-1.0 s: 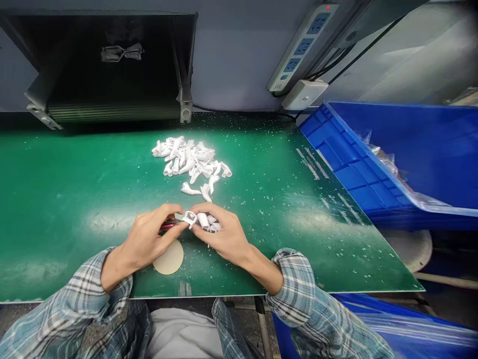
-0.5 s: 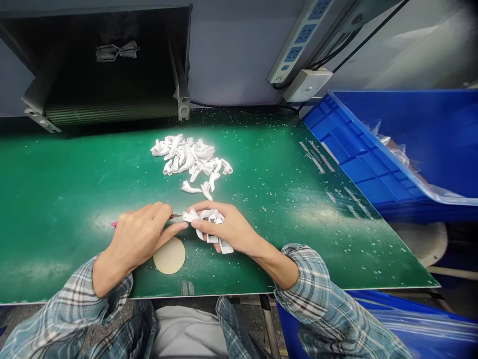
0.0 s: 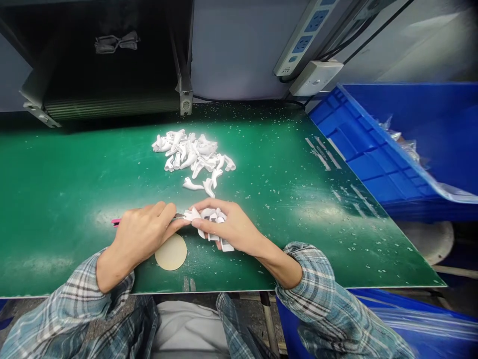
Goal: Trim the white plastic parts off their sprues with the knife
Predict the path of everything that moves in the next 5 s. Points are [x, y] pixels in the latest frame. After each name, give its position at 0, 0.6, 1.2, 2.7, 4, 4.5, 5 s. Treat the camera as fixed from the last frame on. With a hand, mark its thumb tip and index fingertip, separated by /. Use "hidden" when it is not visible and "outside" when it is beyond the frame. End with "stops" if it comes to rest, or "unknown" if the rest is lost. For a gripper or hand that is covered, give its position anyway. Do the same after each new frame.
red-handled trimming knife: [166, 217] [179, 214] [182, 219] [175, 211] hidden hidden hidden
bunch of white plastic parts: [211, 223] [216, 218] [213, 220] [207, 225] [252, 233] hidden hidden
single white plastic part: [209, 187] [209, 187] [209, 187] [209, 187] [209, 187] [209, 187] [202, 198]
left hand: [186, 220]/[164, 222] [179, 215]/[185, 217] [184, 222]/[188, 219] [178, 217]/[172, 217] unknown
right hand: [191, 221]/[191, 213] [204, 203]/[194, 207] [201, 206]/[190, 207] [194, 210]/[188, 217] [252, 236]/[229, 219] unknown

